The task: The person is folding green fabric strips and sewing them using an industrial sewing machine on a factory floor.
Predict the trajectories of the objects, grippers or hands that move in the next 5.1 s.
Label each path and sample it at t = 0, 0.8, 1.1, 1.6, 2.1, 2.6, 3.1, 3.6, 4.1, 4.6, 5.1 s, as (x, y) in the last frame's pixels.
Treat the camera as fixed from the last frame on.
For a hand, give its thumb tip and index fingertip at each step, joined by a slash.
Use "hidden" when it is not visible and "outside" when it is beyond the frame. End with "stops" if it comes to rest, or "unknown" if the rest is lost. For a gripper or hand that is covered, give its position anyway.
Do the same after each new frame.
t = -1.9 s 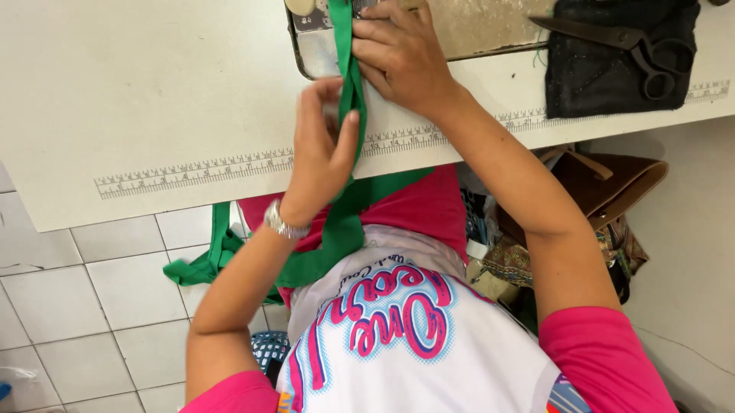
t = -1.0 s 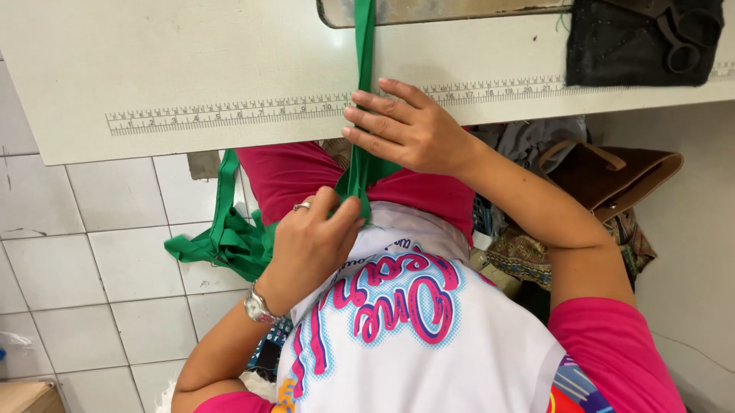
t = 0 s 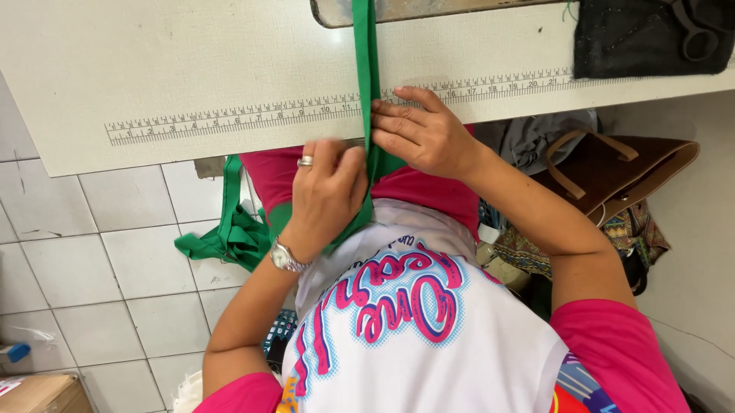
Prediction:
green fabric strip: (370, 120) (377, 67) (374, 44) (373, 33) (366, 54) (369, 37) (355, 119) (321, 135) (358, 110) (374, 111) (378, 93)
left hand: (363, 160)/(363, 155) (377, 147)/(376, 138) (378, 125)/(381, 116) (366, 75)/(368, 67) (360, 18)/outside (367, 29)/(356, 27) (348, 197)/(335, 184) (327, 216)/(321, 197) (362, 202)/(360, 197) (357, 109)/(375, 96) (378, 109)/(382, 108)
right hand: (375, 134)/(366, 133) (383, 132)/(380, 131) (383, 108)/(379, 109) (381, 47)/(378, 50) outside/(385, 1) outside outside (350, 110)/(347, 87) (369, 135)/(360, 133) (384, 132)/(373, 132) (386, 123)/(376, 125)

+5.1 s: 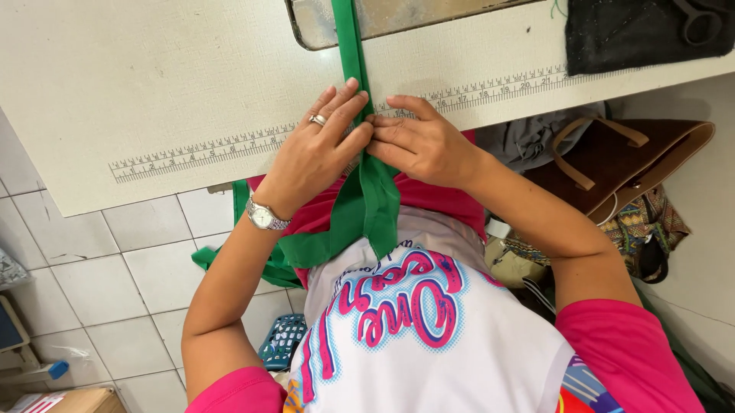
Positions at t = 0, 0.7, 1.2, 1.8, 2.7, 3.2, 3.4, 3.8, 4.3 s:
green fabric strip: (363, 112) (353, 55) (366, 102) (351, 77) (332, 101) (354, 76) (354, 64) (352, 50) (339, 10)
left hand: (364, 128)/(368, 127) (367, 99)/(378, 99) (360, 55)/(365, 55) outside (347, 140)/(336, 130) (356, 140)/(353, 139) (365, 141)/(366, 123) (367, 136)/(369, 120) (358, 80)/(359, 75)
right hand: (373, 142)/(364, 144) (378, 132)/(373, 136) (367, 81)/(368, 88) (353, 16)/(355, 31) (355, 116)/(346, 104) (362, 138)/(361, 133) (368, 147)/(368, 145) (373, 144)/(374, 144) (359, 88)/(366, 95)

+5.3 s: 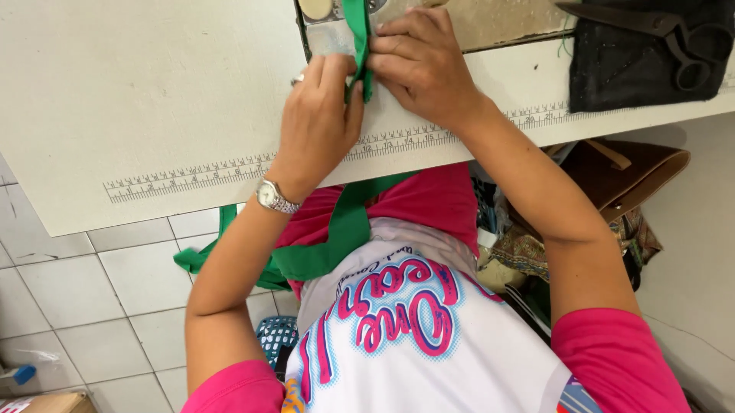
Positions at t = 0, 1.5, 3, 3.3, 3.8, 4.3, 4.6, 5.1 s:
green fabric strip: (361, 46) (360, 28) outside outside outside outside outside outside
left hand: (357, 82)/(353, 76) (369, 87)/(374, 85) (353, 20)/(358, 24) (349, 33)/(360, 2) outside outside outside outside
right hand: (367, 64)/(370, 64) (377, 95)/(374, 98) (375, 51)/(372, 47) (377, 48)/(364, 38) (382, 31)/(374, 12) (340, 247)/(323, 203) (356, 243)/(344, 216) (508, 175)/(500, 156)

